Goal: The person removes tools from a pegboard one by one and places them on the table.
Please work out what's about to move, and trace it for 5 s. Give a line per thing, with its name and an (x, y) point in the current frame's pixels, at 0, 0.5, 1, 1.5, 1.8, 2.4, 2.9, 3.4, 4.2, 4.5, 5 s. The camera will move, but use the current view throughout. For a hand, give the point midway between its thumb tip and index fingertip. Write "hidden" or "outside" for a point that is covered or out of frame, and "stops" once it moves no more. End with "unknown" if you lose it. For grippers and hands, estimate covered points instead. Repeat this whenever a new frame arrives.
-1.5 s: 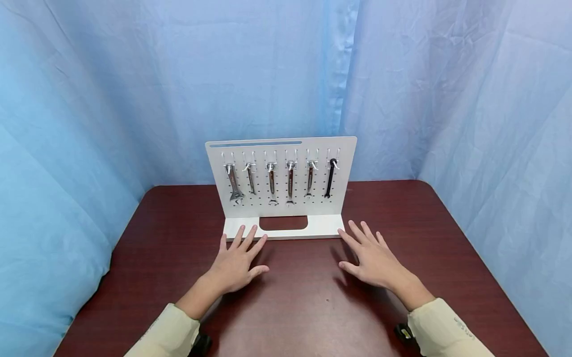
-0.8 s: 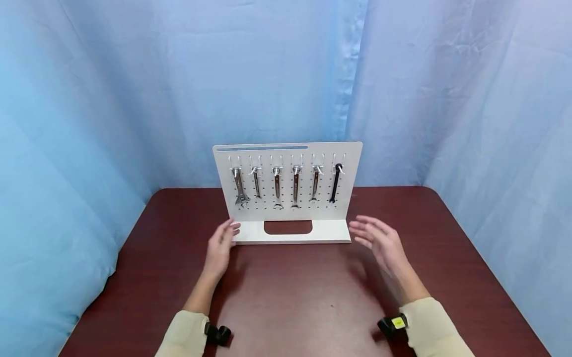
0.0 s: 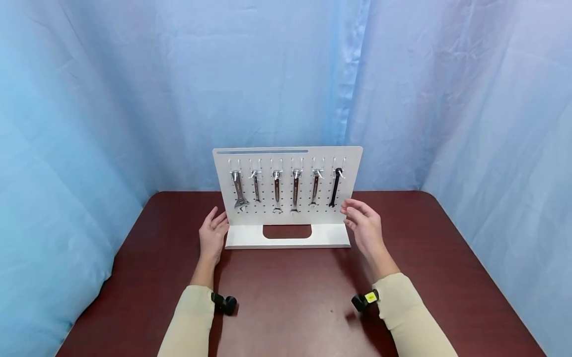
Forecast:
purple wrench: (335, 187) (336, 189) (329, 190) (338, 195) (340, 199) (343, 201) (345, 206) (347, 207) (357, 208) (364, 208) (364, 216)
right hand: (349, 203) (343, 188) (336, 188) (340, 190) (341, 192) (344, 192) (346, 196) (347, 198) (357, 198) (364, 198) (366, 205)

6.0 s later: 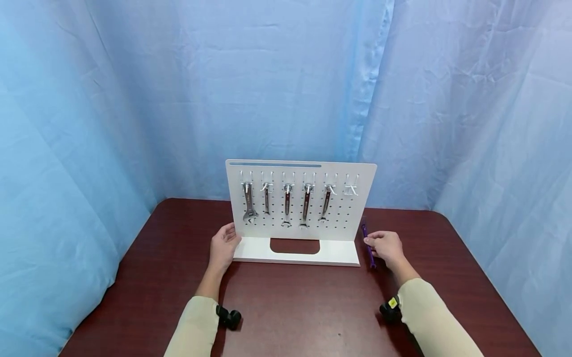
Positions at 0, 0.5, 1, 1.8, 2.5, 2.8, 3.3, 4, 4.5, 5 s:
small silver wrench: (326, 203) (326, 203) (326, 203) (326, 203) (326, 203) (326, 203) (319, 207) (326, 213) (329, 217) (332, 222)
right hand: (369, 238) (367, 241) (369, 243) (366, 226) (340, 208) (335, 203) (325, 208) (329, 212) (332, 214) (334, 218)

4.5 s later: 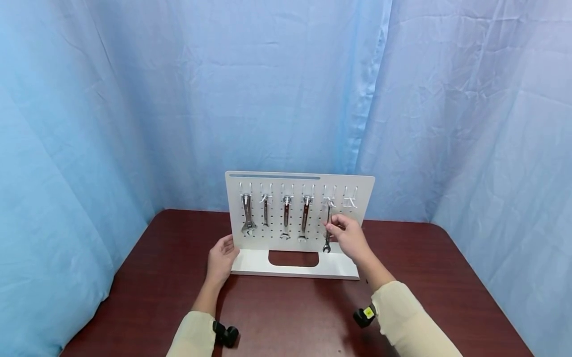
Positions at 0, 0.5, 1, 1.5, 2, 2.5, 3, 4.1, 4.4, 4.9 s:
small silver wrench: (328, 228) (331, 233) (335, 235) (336, 235) (345, 238) (371, 241) (381, 244) (376, 260) stops
right hand: (331, 225) (333, 229) (335, 230) (337, 231) (346, 233) (371, 235) (382, 239) (379, 254) stops

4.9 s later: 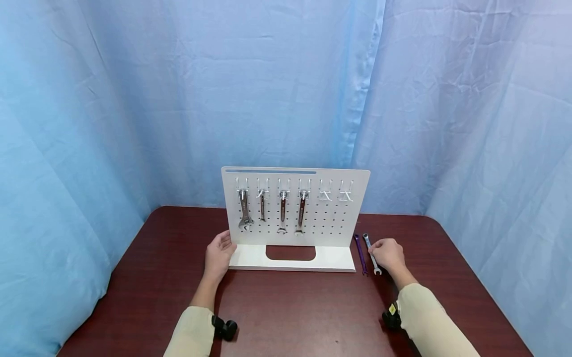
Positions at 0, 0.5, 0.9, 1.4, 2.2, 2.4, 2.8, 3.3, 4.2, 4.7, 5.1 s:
long silver wrench: (301, 212) (301, 212) (301, 212) (301, 212) (301, 212) (301, 212) (301, 212) (301, 212) (303, 221) (303, 227) (303, 233)
right hand: (374, 250) (375, 250) (374, 250) (377, 245) (355, 232) (346, 230) (324, 220) (312, 214) (306, 217) (306, 221) (307, 226)

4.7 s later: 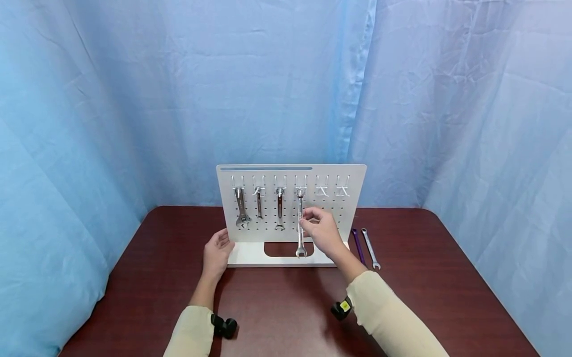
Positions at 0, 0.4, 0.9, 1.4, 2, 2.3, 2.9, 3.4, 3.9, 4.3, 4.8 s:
long silver wrench: (300, 224) (301, 229) (301, 231) (303, 232) (347, 227) (367, 230) (379, 231) (382, 245) stops
right hand: (304, 218) (305, 222) (305, 225) (305, 223) (346, 218) (366, 220) (380, 222) (385, 238) (383, 242) (384, 243) (384, 237)

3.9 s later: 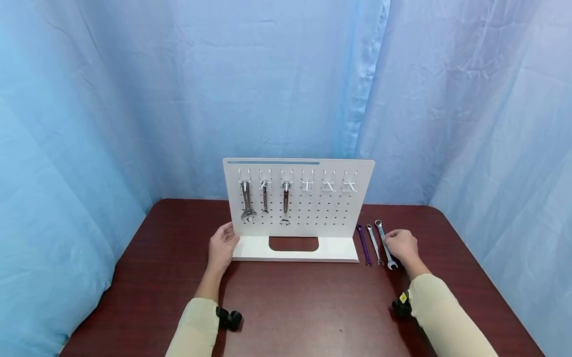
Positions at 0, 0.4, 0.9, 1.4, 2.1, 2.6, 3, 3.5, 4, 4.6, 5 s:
medium silver wrench: (286, 203) (286, 203) (286, 203) (286, 203) (286, 203) (286, 203) (280, 206) (279, 211) (282, 216) (285, 222) (287, 226)
right hand: (389, 240) (389, 240) (390, 235) (362, 222) (315, 210) (296, 203) (289, 203) (286, 208) (286, 213) (287, 218) (289, 219)

